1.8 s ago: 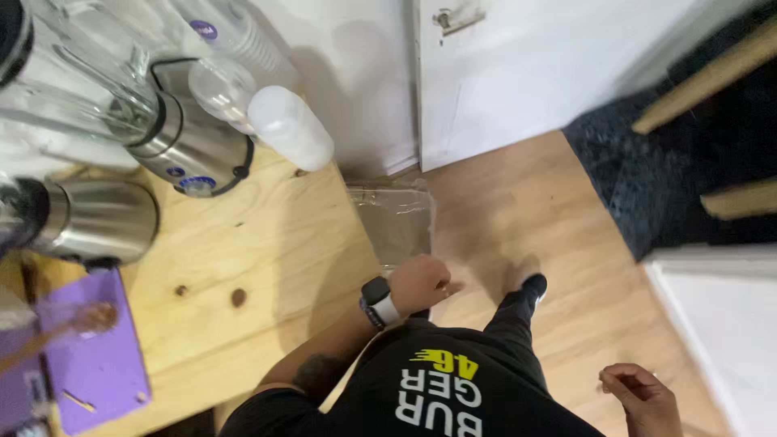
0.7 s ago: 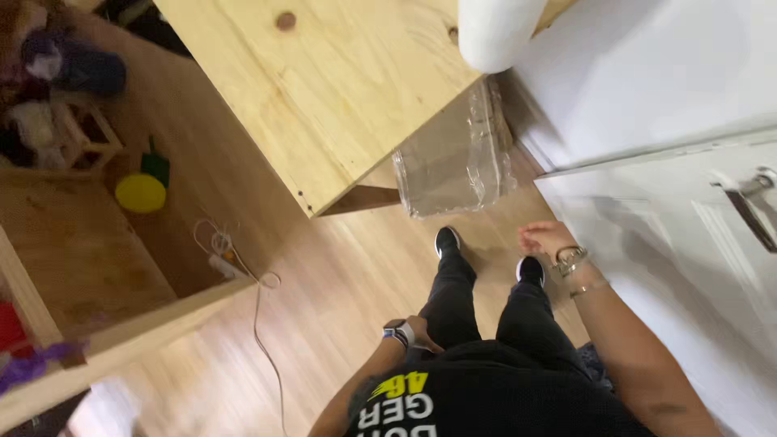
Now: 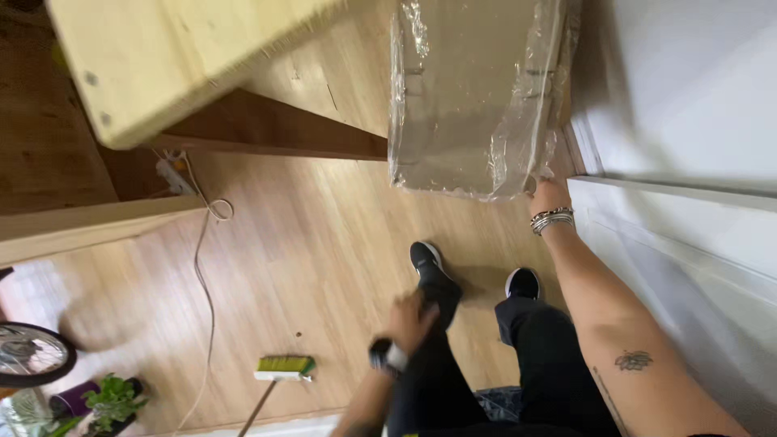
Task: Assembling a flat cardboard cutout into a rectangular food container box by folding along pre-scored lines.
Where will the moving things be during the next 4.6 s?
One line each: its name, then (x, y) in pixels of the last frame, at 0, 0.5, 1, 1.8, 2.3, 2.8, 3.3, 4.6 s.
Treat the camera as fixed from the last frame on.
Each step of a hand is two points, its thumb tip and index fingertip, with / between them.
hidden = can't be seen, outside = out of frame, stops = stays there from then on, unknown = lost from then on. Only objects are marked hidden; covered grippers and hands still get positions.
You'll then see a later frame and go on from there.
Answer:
brown cardboard box cutout: hidden (485, 89) (482, 95) (483, 97) (481, 93) (481, 93) (481, 94) (534, 99)
left hand: (440, 305)/(421, 289) (401, 180)/(397, 184) (393, 176)/(391, 179) (388, 175)/(387, 178) (392, 175)/(388, 178) (392, 176)/(383, 165) (503, 209)/(498, 175) (398, 170)/(385, 171)
right hand: (523, 193)/(535, 187) (534, 200)/(541, 193) (540, 198)/(544, 187) (550, 161)/(550, 158) (540, 152)/(557, 137) (546, 147)/(551, 134) (540, 155)/(536, 140) (573, 143)/(582, 163)

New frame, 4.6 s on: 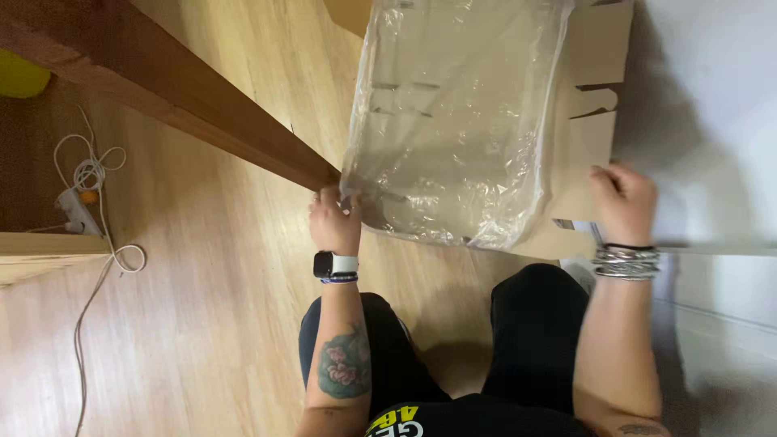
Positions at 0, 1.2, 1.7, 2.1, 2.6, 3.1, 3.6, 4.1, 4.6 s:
brown cardboard box cutout: (534, 121) (621, 149) (604, 160) hidden hidden hidden hidden hidden hidden
left hand: (357, 193)/(339, 194) (363, 208)/(363, 223) (447, 366)/(451, 361) unknown
right hand: (592, 171)/(606, 196) (755, 106)/outside outside unknown

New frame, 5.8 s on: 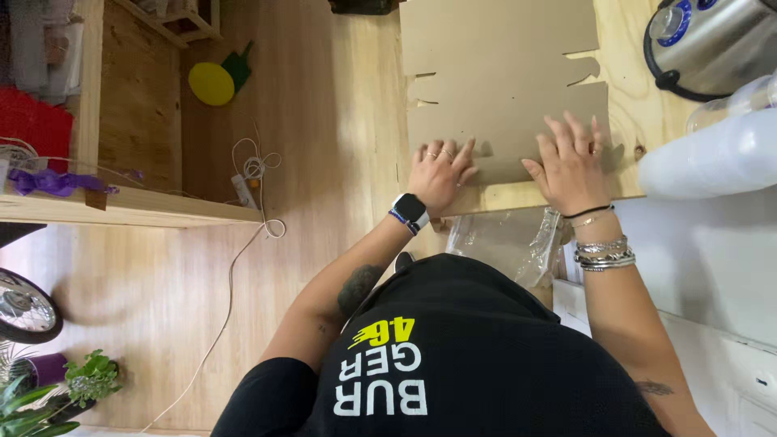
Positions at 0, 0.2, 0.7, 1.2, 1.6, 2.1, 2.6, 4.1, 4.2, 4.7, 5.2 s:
brown cardboard box cutout: (505, 83) (504, 81) (506, 78) (505, 79) (504, 75) (503, 91) (513, 133) (530, 129) (531, 123) (517, 87) (507, 82)
left hand: (475, 171)/(474, 140) (476, 162)/(480, 130) (497, 213)/(504, 180) (471, 229)/(461, 181) (456, 198)/(451, 162) (461, 187)/(458, 189) (433, 165)/(438, 163) (484, 131)/(477, 126) (481, 116)/(474, 106) (464, 60)/(456, 52) (471, 145)/(484, 105)
right hand: (522, 160)/(538, 141) (516, 156)/(532, 122) (496, 205)/(507, 181) (546, 189)/(556, 184) (562, 196)/(575, 181) (553, 221)/(561, 211) (504, 226)/(501, 213) (483, 205)/(525, 166) (481, 190)/(525, 141) (467, 141)/(490, 79) (483, 123)/(485, 82)

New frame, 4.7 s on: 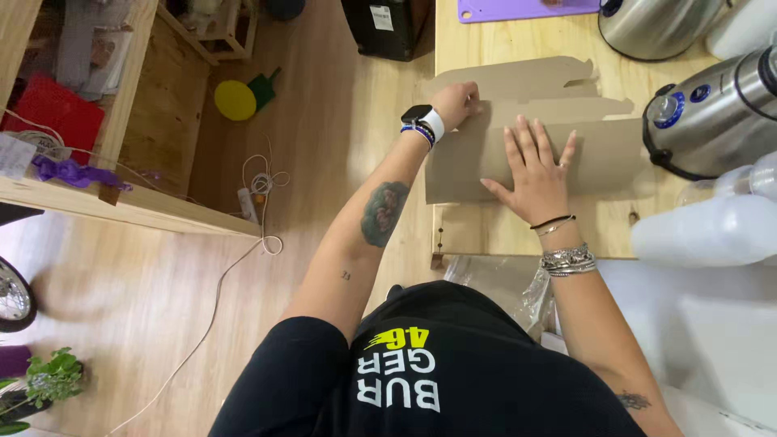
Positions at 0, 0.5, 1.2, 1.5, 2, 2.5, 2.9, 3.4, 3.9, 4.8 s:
brown cardboard box cutout: (528, 140) (518, 134) (521, 133) (516, 137) (515, 138) (516, 135) (511, 126) (516, 138) (514, 130) (462, 105)
left hand: (481, 110)/(474, 102) (480, 186)/(496, 152) (500, 228)/(491, 192) (490, 226)/(478, 196) (475, 230)/(467, 199) (461, 223)/(468, 199) (430, 188)/(437, 171) (432, 99)/(428, 107) (429, 74)/(424, 82) (378, 121)/(377, 134)
right hand: (480, 181)/(506, 130) (494, 167)/(499, 132) (518, 204)/(523, 185) (558, 206)/(562, 183) (556, 209)/(576, 185) (485, 216)/(483, 193) (455, 220)/(455, 198) (450, 222)/(445, 196) (495, 219)/(497, 206) (512, 200)/(547, 168)

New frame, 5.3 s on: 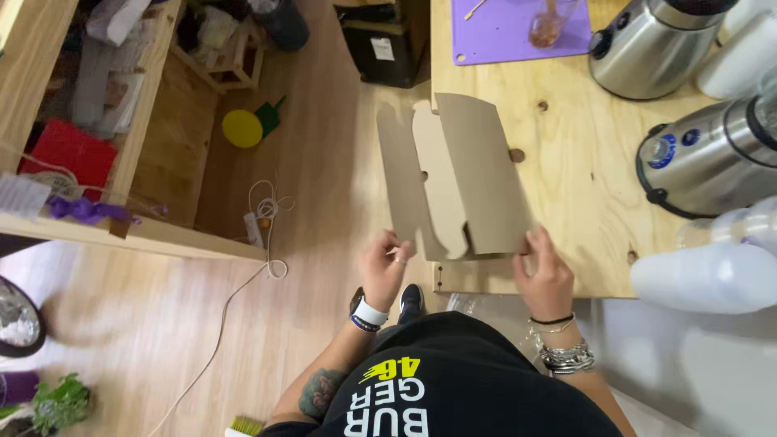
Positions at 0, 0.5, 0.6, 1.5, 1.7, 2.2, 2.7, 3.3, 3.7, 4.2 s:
brown cardboard box cutout: (459, 180) (505, 180) (506, 178) (499, 194) (514, 177) (516, 179) (509, 178) (508, 175) stops
left hand: (406, 242)/(399, 250) (407, 244)/(392, 239) (393, 229)/(376, 209) (472, 264)/(466, 220) (495, 220)/(508, 192) (515, 203)/(524, 166) (516, 221)/(517, 186) (505, 209)/(501, 176) (504, 198)/(497, 161) (469, 179)/(467, 146)
right hand: (511, 254)/(535, 226) (583, 224)/(597, 221) (584, 223)/(624, 216) (531, 289)/(520, 240) (520, 269)/(532, 241) (530, 269)/(547, 257) (559, 254)/(592, 234) (501, 225)/(513, 192) (499, 219)/(511, 190) (516, 223)/(535, 197)

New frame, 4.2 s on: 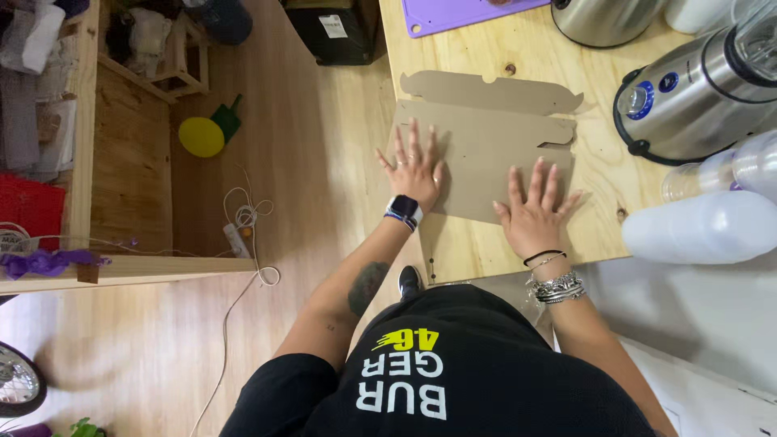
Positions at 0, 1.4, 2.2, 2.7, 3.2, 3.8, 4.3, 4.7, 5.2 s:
brown cardboard box cutout: (483, 149) (493, 168) (501, 114) (480, 138) (479, 148) (477, 143) (476, 143) (478, 142) (459, 149)
left hand: (442, 162)/(433, 128) (480, 115)/(462, 115) (484, 117)/(490, 112) (473, 217)/(479, 208) (464, 214)/(469, 187) (437, 259)/(445, 234) (425, 260)/(430, 236) (400, 225)/(395, 207) (401, 216)/(397, 224)
right hand: (496, 202)/(511, 171) (455, 247)/(456, 233) (483, 213)/(490, 184) (487, 244)/(496, 213) (472, 249)/(487, 212) (493, 264)/(495, 242) (521, 264)/(528, 245) (539, 267)/(554, 243) (543, 245)/(566, 211)

